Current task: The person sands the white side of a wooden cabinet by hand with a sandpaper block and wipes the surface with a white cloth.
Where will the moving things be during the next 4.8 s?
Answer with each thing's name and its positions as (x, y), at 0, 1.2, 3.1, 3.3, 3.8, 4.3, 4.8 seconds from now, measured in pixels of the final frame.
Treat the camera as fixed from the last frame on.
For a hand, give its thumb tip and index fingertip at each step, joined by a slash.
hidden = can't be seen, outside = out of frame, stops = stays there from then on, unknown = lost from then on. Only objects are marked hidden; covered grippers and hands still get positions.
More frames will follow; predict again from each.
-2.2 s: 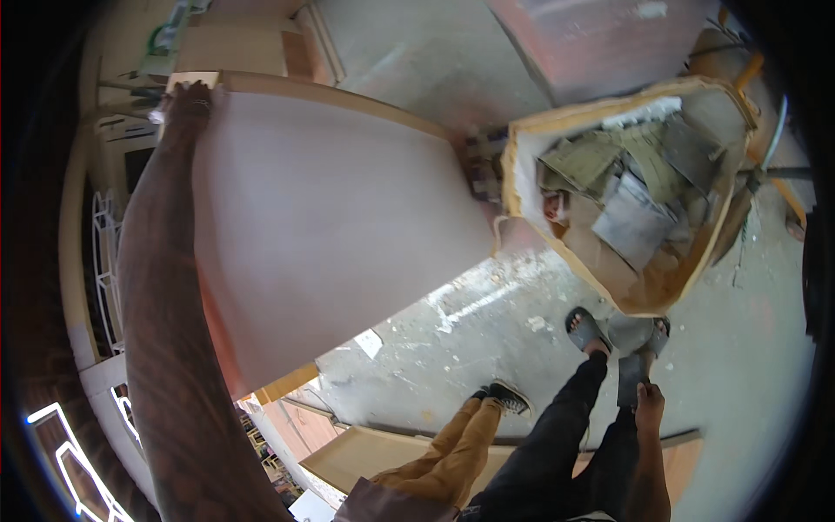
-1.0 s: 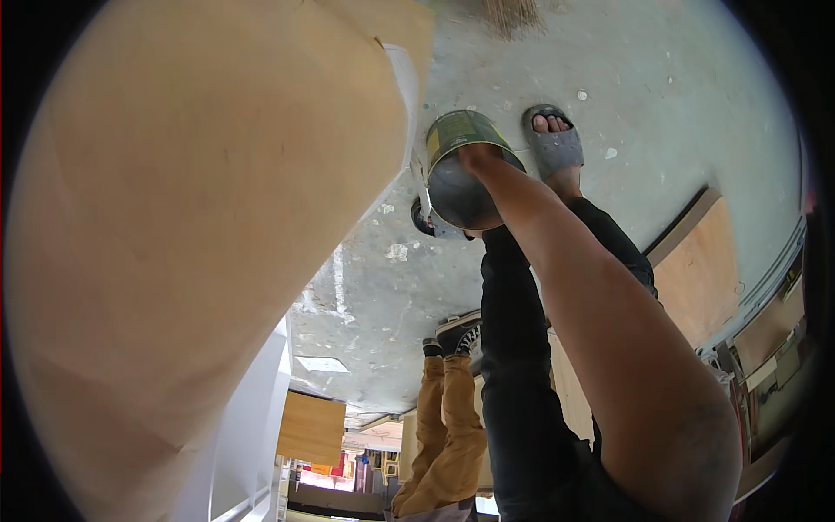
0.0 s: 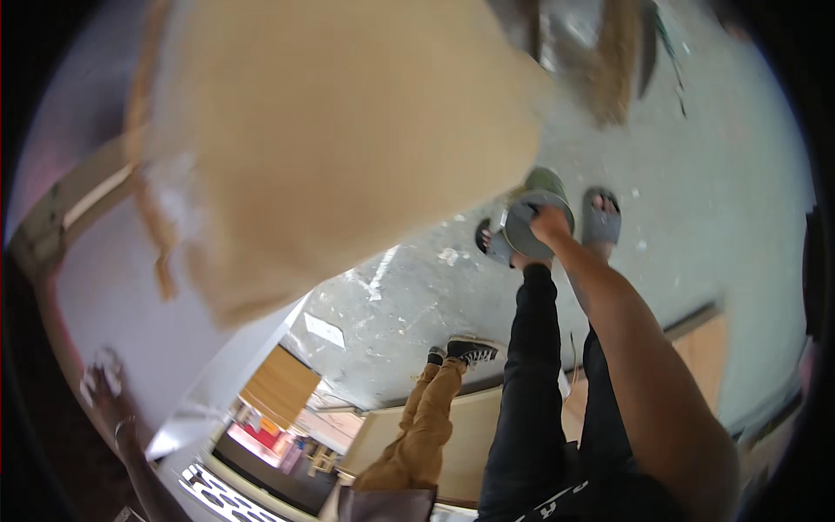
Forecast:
black sandpaper block: (524, 214) hidden (63, 311) (92, 359) (65, 307) (68, 324) (102, 379)
crumpled white cloth: (104, 373) (66, 233) (107, 378) (111, 382) (106, 374) (108, 375) (111, 380)
left hand: (110, 387)/(97, 368) (76, 225)/(72, 217) (114, 389)/(108, 376) (117, 390)/(111, 377) (116, 388)/(109, 375) (120, 389)/(106, 374) (122, 394)/(109, 378)
right hand: (535, 213)/(535, 208) (629, 282)/(637, 253) (72, 337)/(64, 305) (101, 378)/(85, 341) (71, 333)/(68, 297) (74, 349)/(66, 306) (109, 398)/(90, 354)

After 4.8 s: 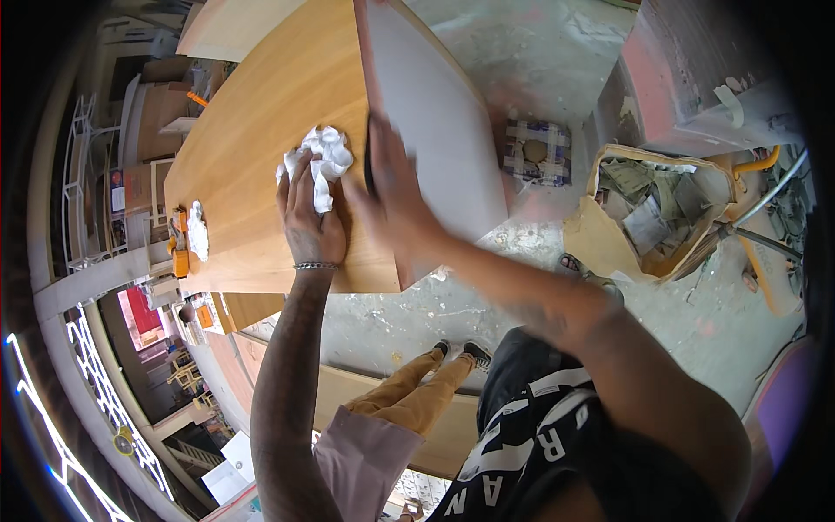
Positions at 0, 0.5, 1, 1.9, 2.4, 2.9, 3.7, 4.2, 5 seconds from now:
black sandpaper block: (372, 154) (383, 239) (385, 256) (367, 29) (372, 42) (371, 113) (372, 108) (377, 64) (396, 283)
crumpled white cloth: (321, 159) (315, 162) (313, 162) (330, 144) (325, 144) (322, 149) (323, 151) (325, 149) (317, 152)
left hand: (322, 189)/(319, 154) (317, 189)/(312, 163) (314, 191)/(310, 167) (327, 177)/(324, 147) (330, 168)/(322, 142) (325, 176)/(316, 152) stops
right hand: (345, 180)/(382, 115) (358, 263)/(385, 196) (356, 280)/(385, 207) (330, 61)/(370, 24) (343, 73)/(372, 39) (343, 155)/(374, 98) (350, 138)/(377, 92) (353, 100)/(382, 67) (381, 315)/(396, 249)

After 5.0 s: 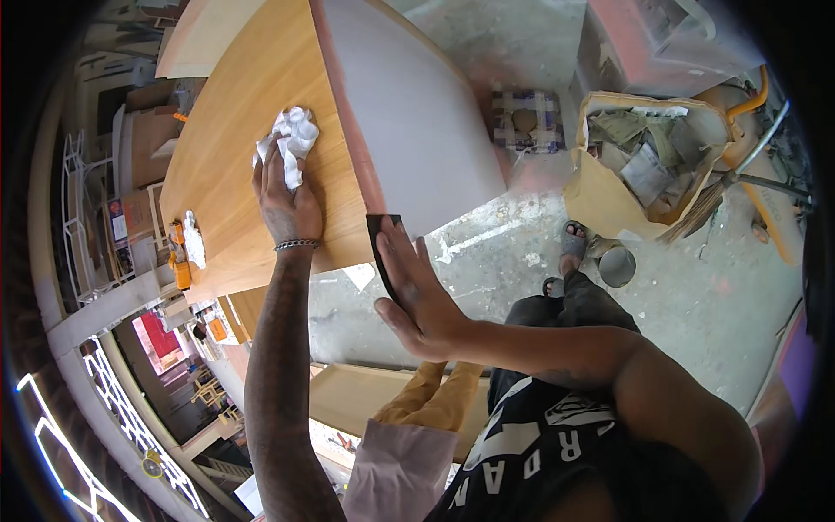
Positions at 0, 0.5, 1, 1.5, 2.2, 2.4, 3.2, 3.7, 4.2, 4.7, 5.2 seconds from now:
black sandpaper block: (382, 253) (382, 247) (369, 218) (357, 183) (379, 234) (348, 73) (386, 254) (388, 252) (382, 234) (359, 198) (357, 165)
right hand: (370, 290)/(378, 218) (372, 285)/(378, 217) (356, 248)/(368, 182) (352, 209)/(365, 150) (373, 268)/(380, 203) (337, 111)/(355, 73) (375, 293)/(383, 223) (377, 282)/(383, 218) (375, 265)/(382, 202) (355, 227)/(365, 164) (354, 204)/(365, 147)

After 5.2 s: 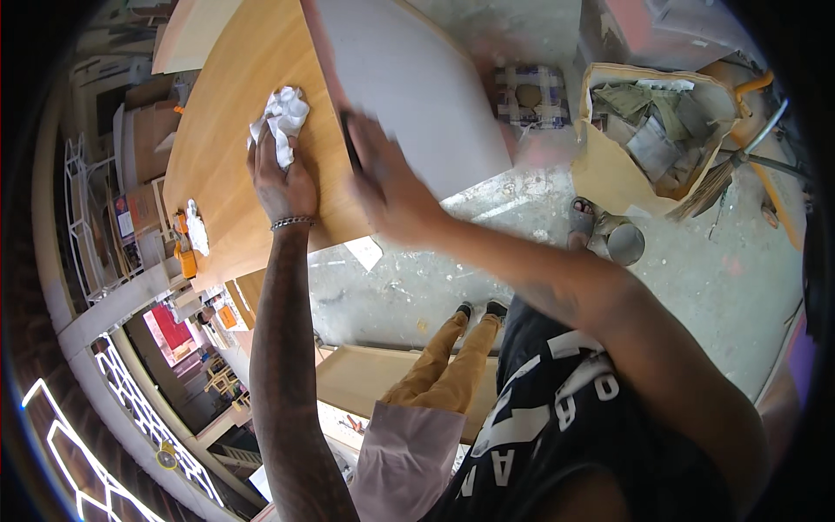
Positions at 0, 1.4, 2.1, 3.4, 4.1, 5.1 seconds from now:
black sandpaper block: (351, 140) (371, 96) (378, 128) (336, 150) (366, 211) (362, 118)
crumpled white cloth: (282, 117) (297, 103) (293, 98) (277, 117) (279, 110) (285, 97)
left hand: (290, 138)/(273, 121) (306, 126)/(292, 101) (312, 117)/(291, 93) (290, 134)/(273, 113) (288, 127)/(268, 114) (292, 122)/(276, 107)
right hand: (349, 179)/(358, 121) (354, 131)/(351, 94) (380, 178)/(387, 121) (320, 185)/(345, 117) (349, 246)/(370, 171) (354, 176)/(370, 123)

